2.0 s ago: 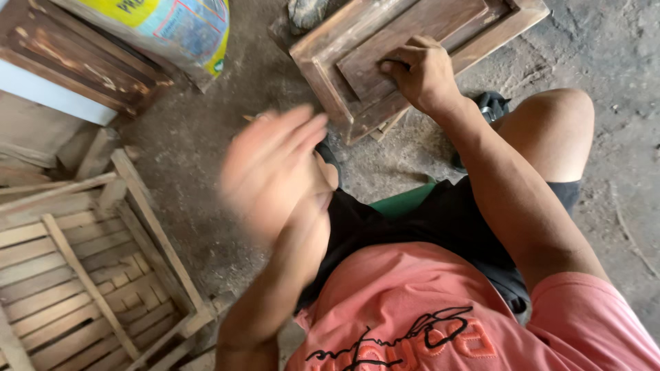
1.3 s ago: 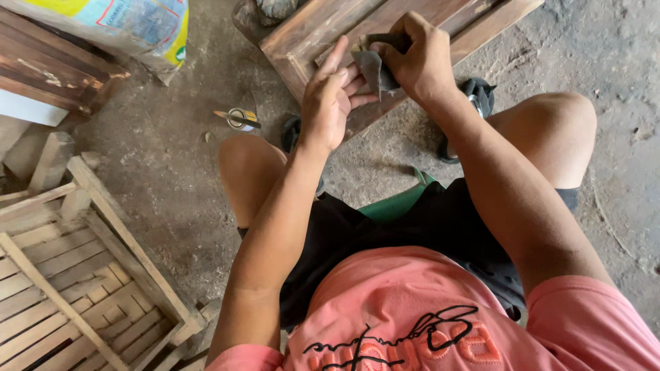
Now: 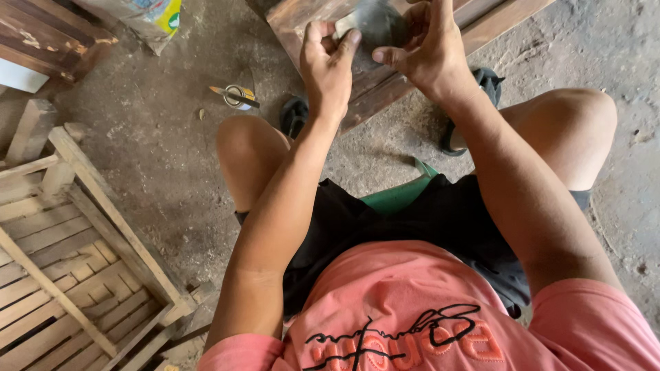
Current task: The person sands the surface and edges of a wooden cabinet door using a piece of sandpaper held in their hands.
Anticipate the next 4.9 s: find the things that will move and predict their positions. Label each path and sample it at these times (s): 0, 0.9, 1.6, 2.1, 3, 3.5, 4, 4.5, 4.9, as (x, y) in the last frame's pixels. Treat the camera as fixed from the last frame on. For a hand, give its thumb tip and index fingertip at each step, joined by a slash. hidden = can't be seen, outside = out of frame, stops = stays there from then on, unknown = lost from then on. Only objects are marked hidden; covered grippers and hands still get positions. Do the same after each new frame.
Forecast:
folded piece of sandpaper: (369, 25) (387, 53) (387, 45) (380, 66) (387, 8) outside outside outside (371, 1)
wooden cabinet door with knob: (402, 15) (402, 15) (402, 15) (402, 15) (402, 15) (384, 24) stops
left hand: (353, 34)/(342, 36) (384, 52)/(377, 56) (379, 59)/(378, 57) (367, 53)/(372, 49) (340, 28)/outside (351, 39)/(327, 16) (353, 40)/(329, 16) (354, 48)/(328, 19) (352, 43)/(326, 12)
right hand: (375, 52)/outside (405, 35)/(412, 29) (396, 42)/(393, 41) (386, 54)/(376, 28) (376, 7)/(379, 5) outside outside/(380, 15) outside (370, 4)/(373, 1)

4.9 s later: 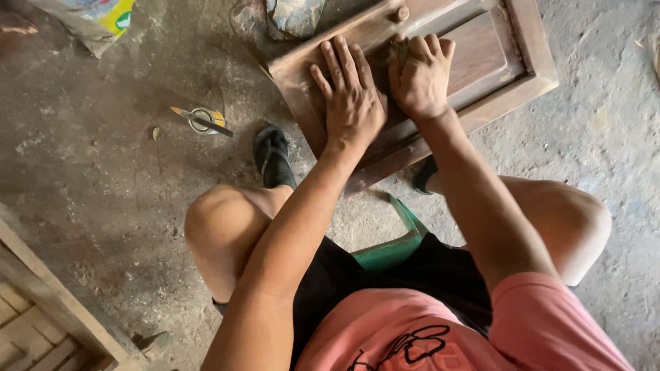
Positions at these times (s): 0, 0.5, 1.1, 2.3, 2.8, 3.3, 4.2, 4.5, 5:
folded piece of sandpaper: (401, 46) (424, 27) hidden hidden hidden hidden (438, 75) (488, 80) (444, 112)
wooden cabinet door with knob: (415, 78) (412, 82) (410, 87) (412, 86) (407, 94) (411, 86) (449, 105) stops
left hand: (371, 86)/(349, 44) (372, 86)/(352, 43) (368, 91)/(351, 50) (370, 92)/(353, 49) (369, 99)/(348, 58) (367, 89)/(348, 50) (436, 92)/(430, 86) (466, 129)/(476, 95) (439, 153)/(455, 93)
right hand: (400, 50)/(401, 47) (425, 33)/(421, 40) (440, 24)/(439, 31) (443, 13)/(443, 17) unknown

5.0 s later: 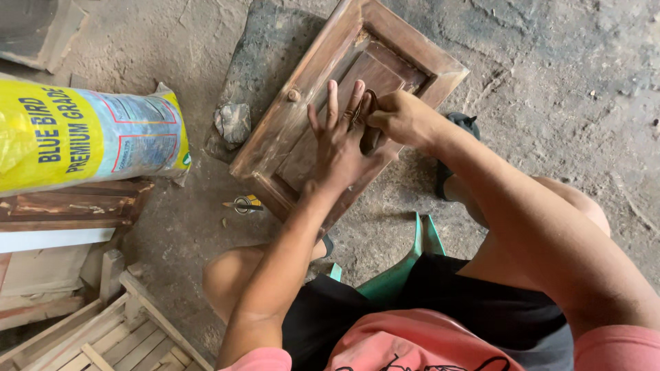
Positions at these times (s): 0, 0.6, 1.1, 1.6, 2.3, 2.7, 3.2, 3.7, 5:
folded piece of sandpaper: (366, 122) (347, 61) (358, 46) (335, 78) (378, 46) (321, 59) (310, 131) (317, 115) (369, 19)
left hand: (393, 154)/(368, 101) (354, 65)/(358, 45) (359, 46)/(362, 28) (341, 62)/(345, 51) (377, 43)/(363, 59) (330, 104)/(318, 48) (309, 142)/(281, 112) (307, 117)/(316, 112) (360, 132)/(316, 92)
right hand: (367, 118)/(367, 125) (377, 171)/(365, 105) (370, 167)/(364, 103) (378, 166)/(371, 101) (369, 160)/(364, 102) (347, 113)/(348, 50) (315, 125)/(301, 91) (311, 146)/(300, 108) (369, 33)/(368, 26)

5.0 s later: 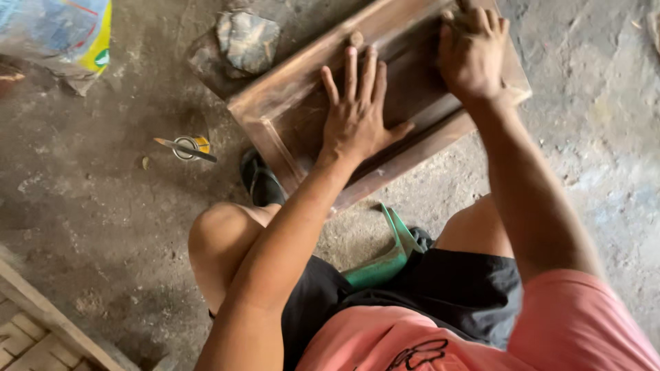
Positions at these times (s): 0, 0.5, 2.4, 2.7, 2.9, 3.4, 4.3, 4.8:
folded piece of sandpaper: (457, 19) (453, 22) hidden hidden (446, 24) (462, 31) (490, 66) (473, 22)
right hand: (453, 33)/(448, 23) (458, 33)/(451, 31) (470, 13)/(467, 20) (455, 18)/(454, 24) (436, 30)/(437, 37) (474, 42)/(474, 49) (476, 73)/(467, 58) (467, 39)/(459, 14)

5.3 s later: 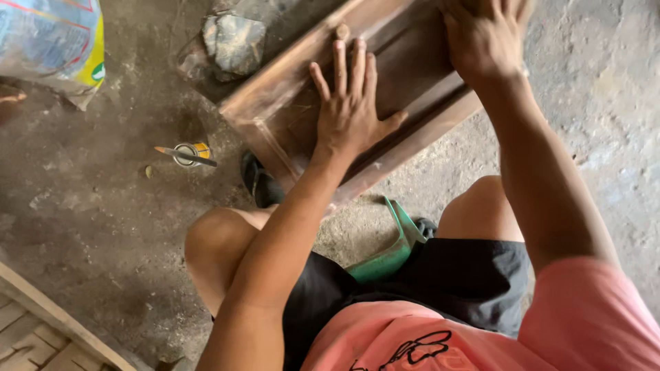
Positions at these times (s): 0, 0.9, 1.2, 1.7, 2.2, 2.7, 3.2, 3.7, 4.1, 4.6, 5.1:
folded piece of sandpaper: (462, 27) (466, 50) (472, 54) (473, 53) (463, 71) (409, 161) (349, 204) (384, 200) (370, 163) (373, 95) (411, 101)
wooden cabinet door with knob: (375, 88) (385, 91) (398, 93) (401, 95) (406, 106) (499, 216) (499, 216) (499, 216) (499, 216) (399, 106) (383, 103)
left hand: (409, 116)/(368, 56) (405, 116)/(368, 56) (409, 119)/(371, 58) (403, 120)/(364, 58) (400, 122)/(360, 63) (416, 175)/(395, 121) (358, 203)/(343, 196) (388, 232)/(394, 204) (390, 193)/(388, 141) (377, 106)/(384, 87) (423, 119)/(424, 94)
right hand: (450, 23)/(448, 8) (451, 57)/(455, 45) (458, 58)/(460, 35) (470, 61)/(472, 86) (450, 91)/(459, 98) (411, 168)/(406, 159) (375, 222)/(390, 195) (390, 209)/(393, 199) (371, 157)/(367, 150) (483, 84)/(484, 84) (456, 91)/(461, 99)

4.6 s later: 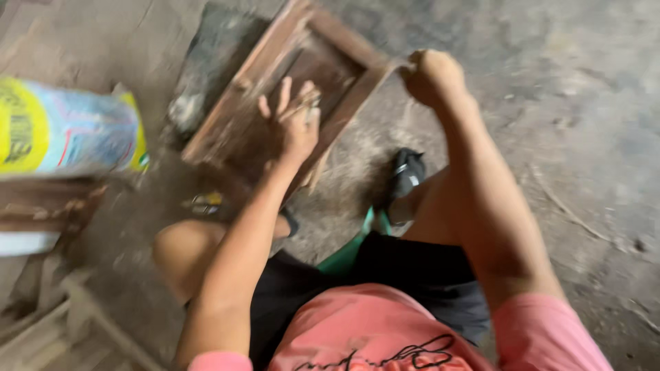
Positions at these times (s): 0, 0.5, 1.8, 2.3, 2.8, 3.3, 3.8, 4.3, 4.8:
folded piece of sandpaper: (307, 103) (337, 98) (354, 93) (339, 109) (366, 84) (347, 104) (340, 115) (369, 89) (350, 117)
wooden cabinet door with knob: (287, 103) (291, 105) (287, 118) (288, 115) (296, 111) (306, 107) (314, 112) (315, 114) hidden
left hand: (314, 111)/(315, 94) (347, 109)/(351, 89) (366, 103)/(369, 96) (355, 109)/(360, 106) (372, 95)/(375, 88) (355, 112)/(357, 110) (355, 116)/(361, 110) (368, 95)/(369, 89) (354, 122)/(362, 109)
right hand: (402, 64)/(411, 63) (392, 77)/(405, 83) (391, 98)/(402, 97) (397, 95)/(405, 89) (397, 98)/(409, 90) (395, 99)/(405, 89) (402, 97)/(405, 88) (407, 97)/(406, 87) unknown

